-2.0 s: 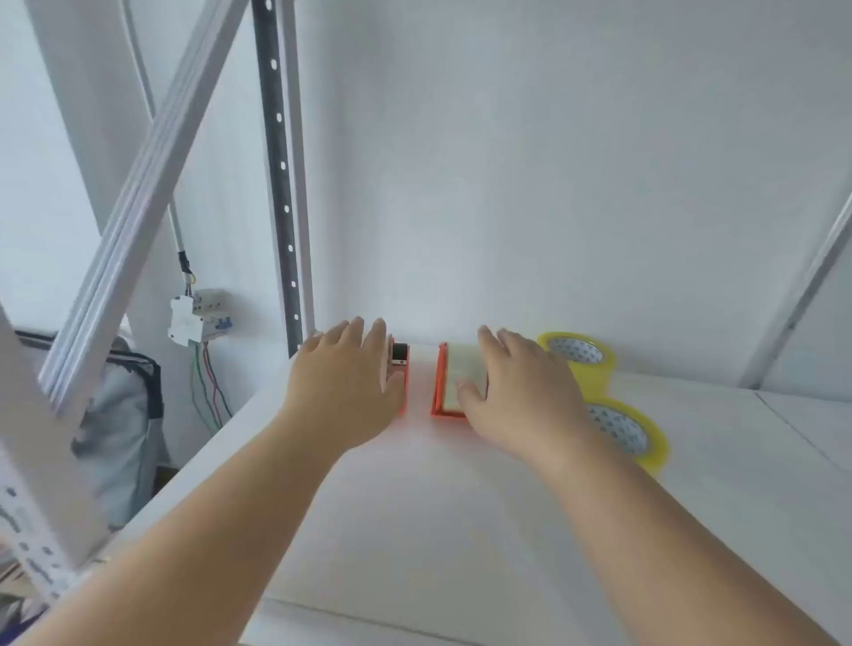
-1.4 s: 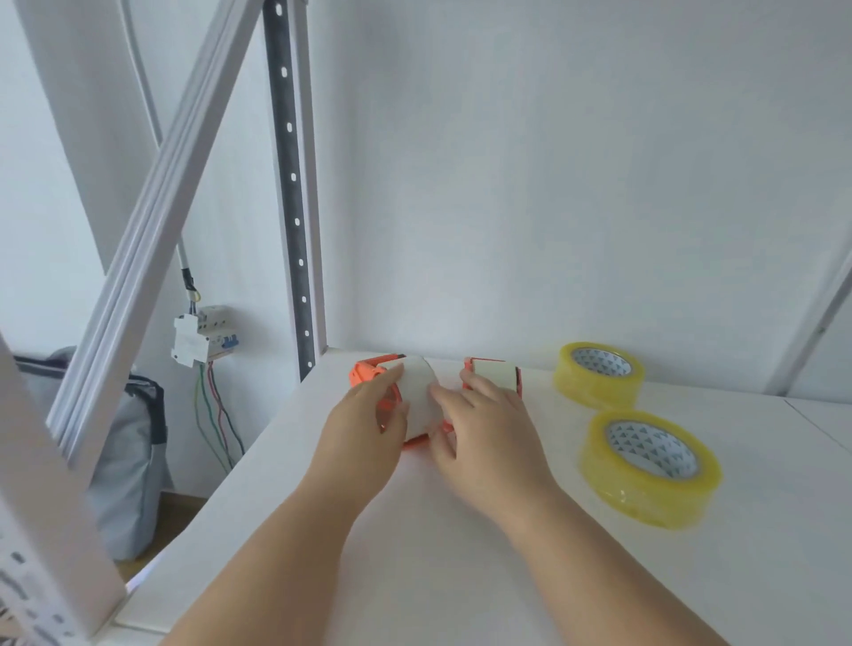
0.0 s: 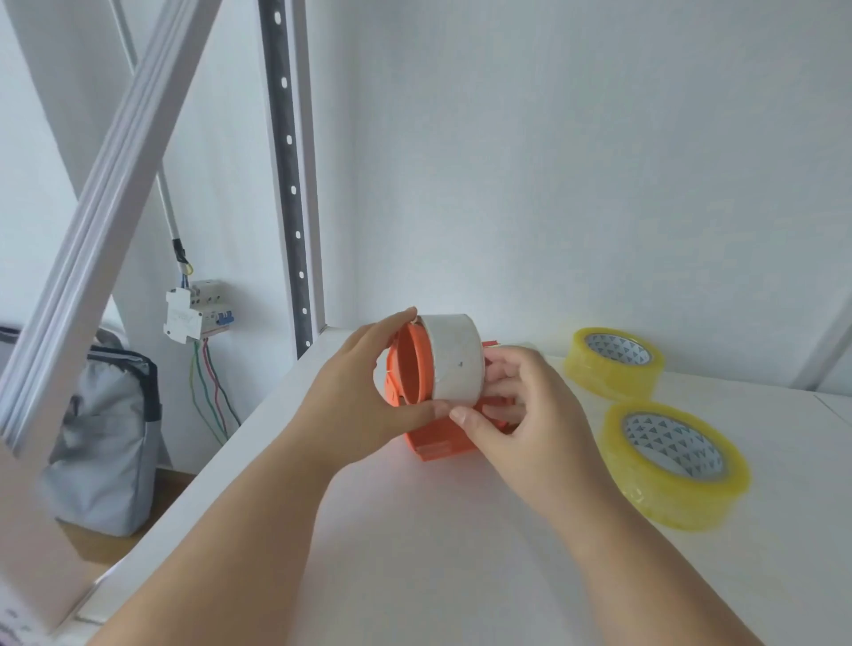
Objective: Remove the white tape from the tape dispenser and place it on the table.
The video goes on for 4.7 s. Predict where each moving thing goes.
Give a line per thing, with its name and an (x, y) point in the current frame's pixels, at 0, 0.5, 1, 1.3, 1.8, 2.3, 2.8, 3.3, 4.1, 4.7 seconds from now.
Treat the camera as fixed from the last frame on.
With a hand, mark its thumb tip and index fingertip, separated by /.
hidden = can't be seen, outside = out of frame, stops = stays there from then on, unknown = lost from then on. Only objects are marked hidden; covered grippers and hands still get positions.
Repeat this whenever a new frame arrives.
orange tape dispenser with black roller: (426, 406) (432, 391) (428, 387) (429, 394) (449, 427) (462, 443) (519, 472) (576, 475) (620, 466) (648, 455)
white tape roll: (451, 360) (451, 339) (430, 293) (428, 293) (467, 323) (479, 332) (626, 336) (751, 336) (742, 368) (724, 376)
left hand: (451, 411)/(419, 305) (451, 383)/(417, 299) (423, 310)/(401, 271) (412, 289)/(407, 276) (448, 315)/(453, 299) (450, 323)/(459, 305) (504, 332)/(509, 319) (575, 340)/(568, 318) (620, 331)/(600, 313) (619, 330)/(618, 322)
right hand: (447, 409)/(475, 355) (460, 400)/(482, 367) (449, 422)/(478, 437) (444, 406)/(462, 395) (455, 357)/(504, 281) (470, 365)/(497, 284) (588, 331)/(598, 274) (677, 311)/(719, 269) (671, 350)/(721, 324) (660, 362)/(712, 333)

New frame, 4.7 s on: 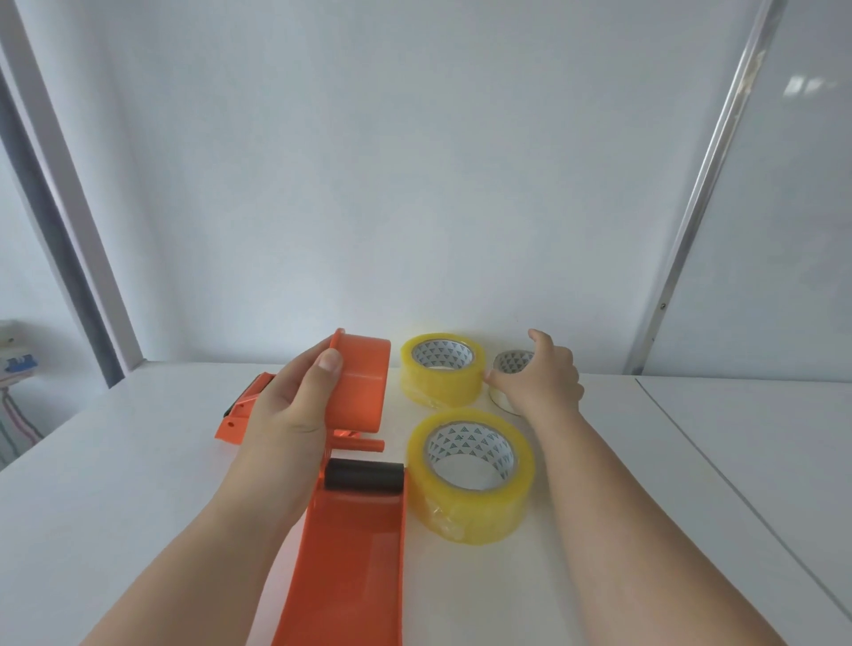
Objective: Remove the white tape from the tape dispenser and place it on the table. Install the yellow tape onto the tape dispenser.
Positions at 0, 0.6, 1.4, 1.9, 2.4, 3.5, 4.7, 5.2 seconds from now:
orange tape dispenser with black roller: (357, 487) (359, 496) (352, 502) (323, 518) (305, 539) (293, 570) (258, 598) (234, 604)
yellow tape roll: (470, 474) (470, 474) (470, 474) (470, 474) (469, 476) (371, 396) (290, 426) (266, 435)
left hand: (336, 351)/(360, 339) (336, 335)/(374, 345) (324, 349)/(346, 341) (277, 352)/(293, 339) (259, 373)/(278, 354) (254, 384)/(286, 365) (229, 378)/(307, 384) (203, 380)/(274, 390)
right hand: (481, 365)/(533, 330) (484, 338)/(521, 298) (384, 438)/(385, 401) (400, 453)/(405, 406) (411, 482)/(451, 483) (389, 485)/(361, 444) (278, 422)/(300, 433) (225, 477)/(292, 341)

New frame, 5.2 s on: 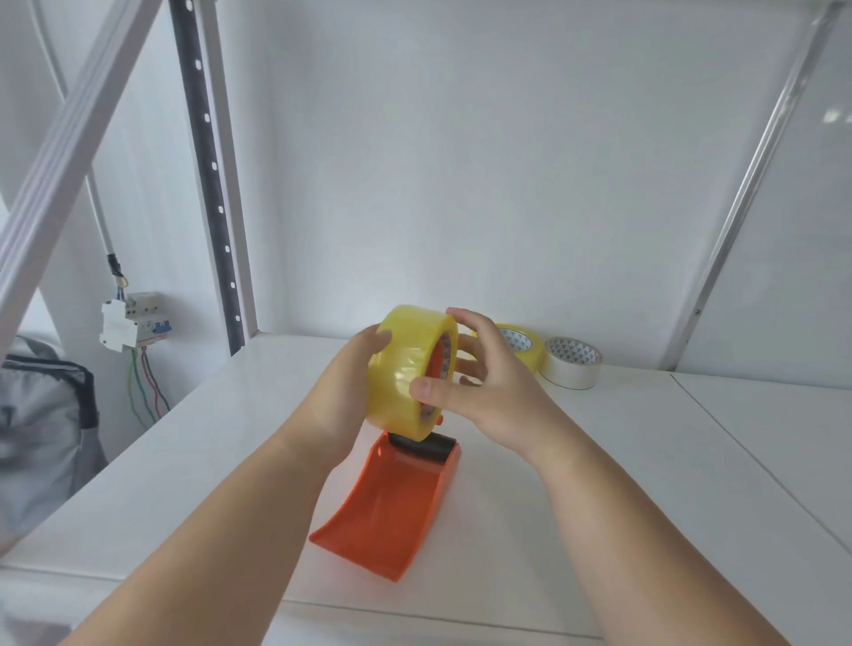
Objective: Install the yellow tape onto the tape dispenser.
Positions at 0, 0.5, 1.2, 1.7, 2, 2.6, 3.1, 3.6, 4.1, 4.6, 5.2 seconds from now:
orange tape dispenser with black roller: (403, 473) (369, 477) (360, 486) (348, 490) (361, 489) (358, 487) (364, 469) (356, 471) (348, 472) (353, 470) (358, 466)
yellow tape roll: (411, 372) (367, 399) (304, 446) (301, 448) (322, 451) (300, 446) (308, 427) (303, 423) (291, 427) (300, 426) (308, 423)
left hand: (386, 326)/(424, 338) (347, 333)/(375, 352) (274, 384)/(318, 388) (354, 373)/(365, 371) (409, 400)/(400, 392) (386, 416)/(391, 347) (330, 385)/(314, 371) (343, 393)/(330, 363) (355, 410)/(339, 366) (357, 389)/(339, 363) (364, 373)/(343, 358)
right hand: (409, 385)/(439, 306) (413, 362)/(400, 340) (351, 388)/(335, 377) (380, 384)/(355, 392) (402, 408)/(379, 408) (396, 466)/(385, 402) (399, 453)/(398, 396) (395, 463)/(401, 395) (387, 493)/(403, 389) (395, 461)/(408, 428) (395, 437)/(395, 427)

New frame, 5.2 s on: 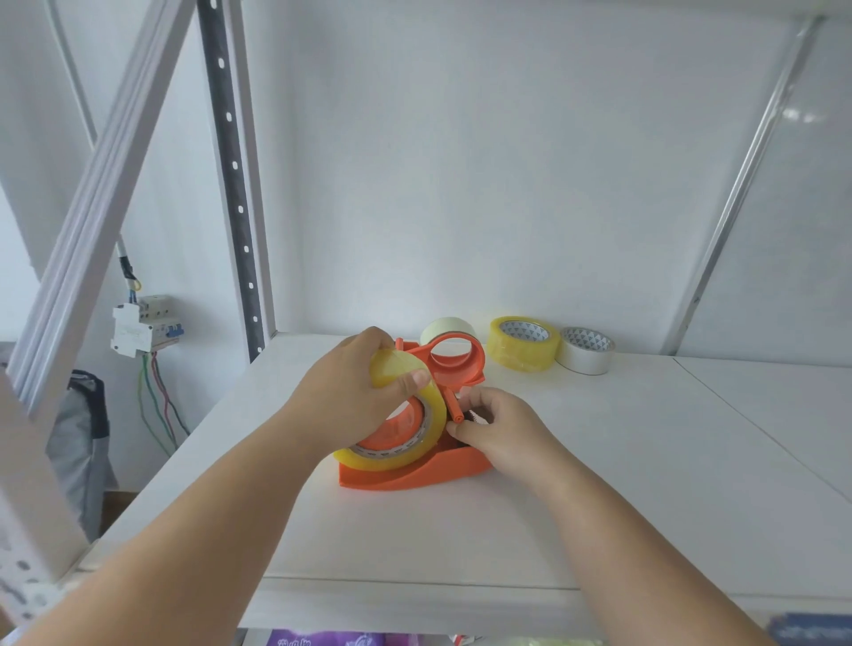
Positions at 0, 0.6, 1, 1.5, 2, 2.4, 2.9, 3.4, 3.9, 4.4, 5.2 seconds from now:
orange tape dispenser with black roller: (417, 453) (430, 449) (439, 444) (444, 454) (448, 454) (452, 453) (454, 452) (449, 451) (447, 452) (442, 453) (453, 443)
yellow tape roll: (387, 410) (395, 409) (404, 407) (404, 410) (407, 410) (411, 409) (408, 416) (407, 415) (395, 414) (399, 416) (402, 419)
left hand: (423, 363)/(396, 350) (421, 361)/(396, 348) (425, 354)/(401, 347) (447, 370)/(425, 351) (439, 355)/(403, 354) (428, 351)/(402, 354) (480, 387)/(447, 356) (471, 385)/(444, 354) (422, 370)/(428, 355) (461, 379)/(427, 360) (422, 377)/(415, 379)
right hand: (445, 425)/(444, 415) (451, 421)/(460, 414) (458, 412)/(464, 414) (475, 400)/(482, 415) (477, 415)/(475, 418) (472, 427)/(464, 420) (473, 428)/(461, 421) (477, 407)/(480, 420) (488, 387)/(478, 397) (497, 392)/(479, 381) (520, 366)/(517, 371)

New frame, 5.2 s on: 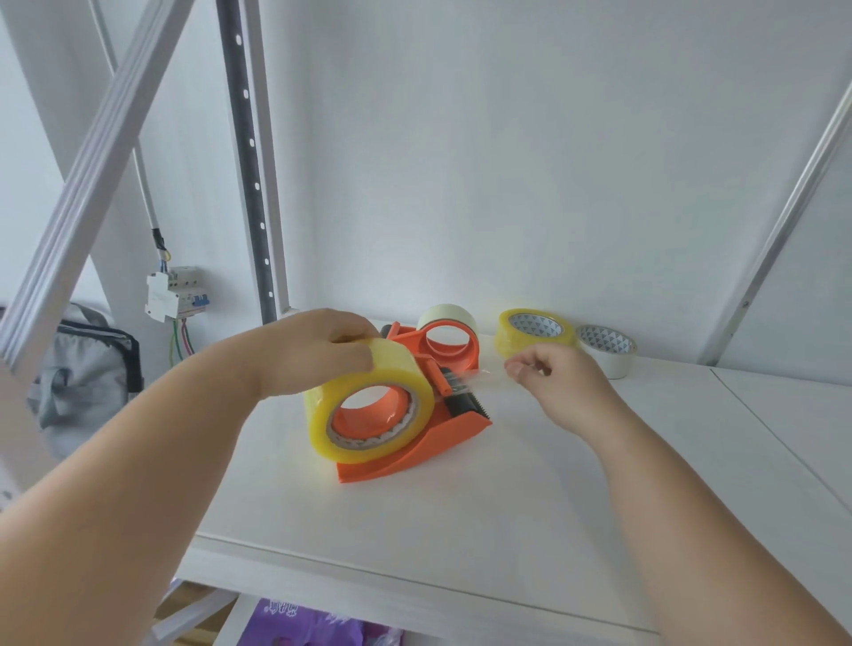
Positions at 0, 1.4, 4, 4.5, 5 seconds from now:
orange tape dispenser with black roller: (410, 433) (407, 455) (443, 435) stops
yellow tape roll: (369, 402) (377, 422) (409, 396) (402, 399) (393, 403)
left hand: (378, 361)/(384, 364) (442, 387)/(421, 369) (424, 407)/(424, 349) unknown
right hand: (508, 361)/(504, 366) (462, 387)/(450, 374) (549, 358)/(535, 332) (513, 370)/(502, 375) (519, 365)/(546, 390)

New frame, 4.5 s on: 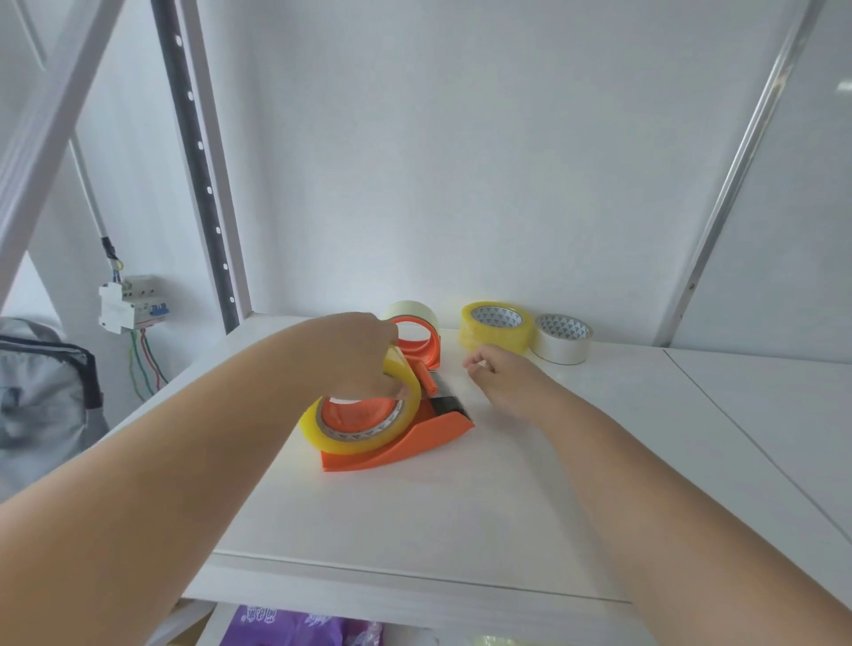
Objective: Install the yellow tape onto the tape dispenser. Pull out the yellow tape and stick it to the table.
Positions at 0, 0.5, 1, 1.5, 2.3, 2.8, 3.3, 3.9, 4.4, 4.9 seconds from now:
orange tape dispenser with black roller: (399, 428) (396, 427) (403, 414) (423, 329) (359, 304) (340, 311) (332, 348) (358, 369) (332, 381) (321, 381)
yellow tape roll: (359, 396) (347, 400) (352, 388) (366, 342) (334, 342) (324, 358) (346, 393) (363, 398) (363, 389) (354, 390)
right hand: (471, 361)/(462, 367) (476, 356)/(502, 378) (501, 355)/(524, 374) (469, 316)/(462, 329) (385, 315)/(374, 300) (328, 365)/(365, 297) (358, 381)/(341, 298) (362, 385)/(316, 338) (361, 378)/(353, 331) (395, 325)/(389, 301)

